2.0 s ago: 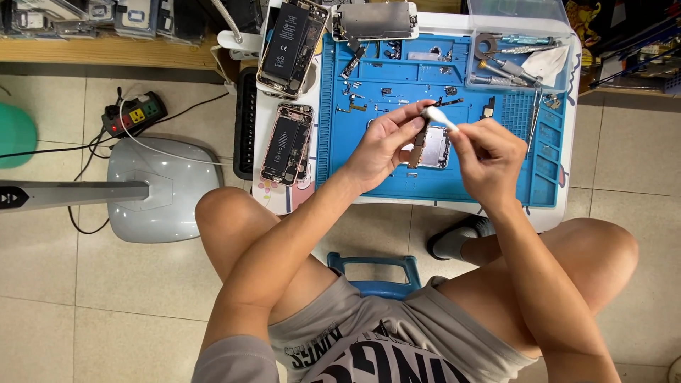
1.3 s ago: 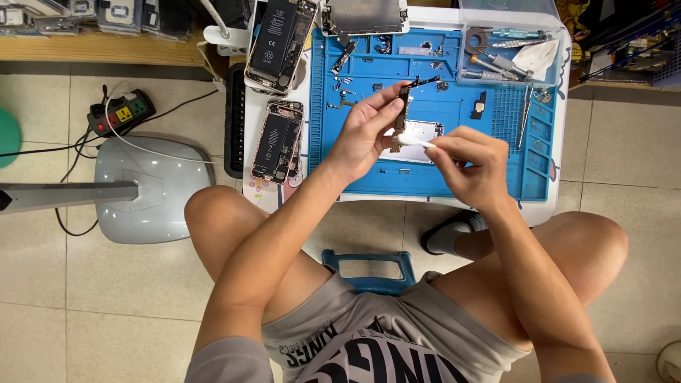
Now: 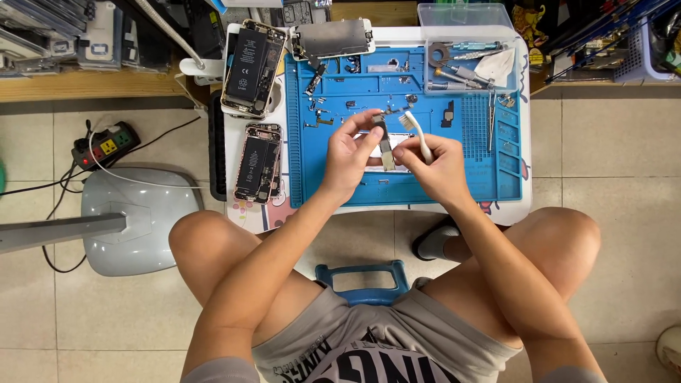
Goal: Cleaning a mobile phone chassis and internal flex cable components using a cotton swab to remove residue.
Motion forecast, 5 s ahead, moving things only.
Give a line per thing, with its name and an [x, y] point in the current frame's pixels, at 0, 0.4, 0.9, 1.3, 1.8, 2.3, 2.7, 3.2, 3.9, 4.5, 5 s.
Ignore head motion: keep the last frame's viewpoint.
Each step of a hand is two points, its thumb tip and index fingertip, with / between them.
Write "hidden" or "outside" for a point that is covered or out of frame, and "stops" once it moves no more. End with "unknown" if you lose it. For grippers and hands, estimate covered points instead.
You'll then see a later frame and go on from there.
white toothbrush: [425, 147] [420, 150] [423, 141] [413, 146] [417, 141] [411, 145] [407, 152] [410, 151] [440, 117] [425, 131] [410, 144]
phone logic board: [383, 140] [383, 131] [373, 129] [377, 139] [380, 138] [377, 137] [376, 135] [380, 137] [390, 146] [391, 151] [390, 154]
left hand: [382, 130]/[381, 111] [384, 130]/[378, 108] [373, 124]/[376, 114] [374, 132]/[379, 121] [378, 129]/[380, 113] [373, 131]/[378, 115] [374, 126]/[377, 110] [376, 130]/[380, 114] [388, 140]/[390, 124] [393, 148]/[389, 134] [390, 149]/[393, 135]
right hand: [395, 149]/[395, 147] [394, 149]/[391, 154] [421, 137]/[414, 137] [409, 141]/[403, 141] [414, 137]/[410, 138] [407, 140]/[401, 144] [404, 149]/[399, 150] [404, 148]/[400, 149] [440, 113]/[433, 121] [423, 127]/[415, 129] [409, 141]/[402, 141]

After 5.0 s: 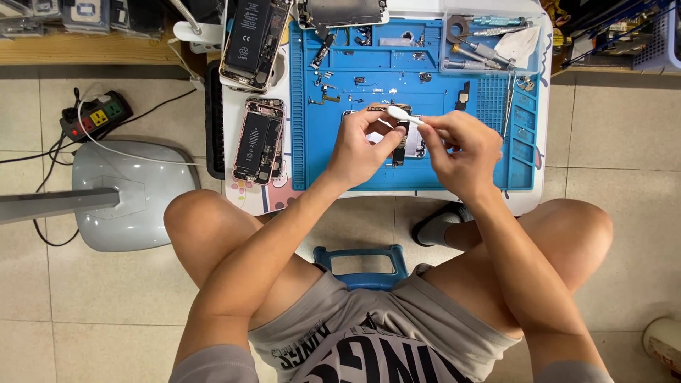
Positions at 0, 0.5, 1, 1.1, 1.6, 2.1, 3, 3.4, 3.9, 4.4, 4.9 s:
white toothbrush: [426, 126] [434, 114] [446, 99] [431, 116] [448, 106] [445, 127] [438, 130] [450, 120] [448, 114] [442, 136] [450, 115]
left hand: [402, 130]/[406, 115] [400, 127]/[400, 113] [396, 121]/[393, 106] [394, 120]/[391, 105] [401, 138]/[398, 121] [411, 130]/[414, 117] [405, 116]/[414, 101] [401, 118]/[408, 101] [403, 125]/[410, 108] [402, 119]/[409, 103] [408, 122]/[415, 108]
right hand: [424, 122]/[417, 121] [431, 109]/[426, 114] [444, 95]/[437, 96] [424, 112]/[423, 115] [445, 102]/[438, 103] [435, 123]/[432, 128] [431, 127]/[427, 132] [443, 117]/[439, 119] [442, 111]/[435, 117] [425, 133]/[430, 140] [440, 110]/[439, 123]

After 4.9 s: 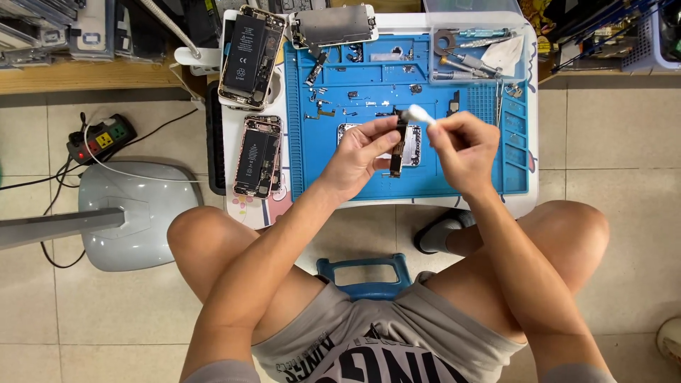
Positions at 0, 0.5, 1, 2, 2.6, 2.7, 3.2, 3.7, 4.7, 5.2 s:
white toothbrush: [438, 127] [444, 109] [423, 154] [419, 145] [421, 139] [430, 124] [432, 119] [441, 118] [324, 110] [298, 108]
phone logic board: [399, 143] [400, 145] [390, 124] [386, 115] [387, 115] [388, 120] [394, 135] [397, 131] [361, 143] [347, 126]
left hand: [399, 135]/[405, 121] [400, 138]/[405, 123] [382, 114]/[384, 98] [379, 119]/[384, 96] [380, 118]/[387, 96] [383, 121]/[390, 99] [392, 129]/[399, 110] [398, 131]/[402, 95] [358, 147]/[361, 100] [343, 129]/[337, 80]
right hand: [428, 122]/[429, 134] [440, 105]/[436, 112] [398, 149]/[399, 162] [411, 139]/[414, 161] [414, 135]/[414, 155] [428, 119]/[421, 137] [430, 113]/[422, 125] [436, 114]/[431, 110] [309, 104]/[309, 108] [331, 71]/[330, 78]

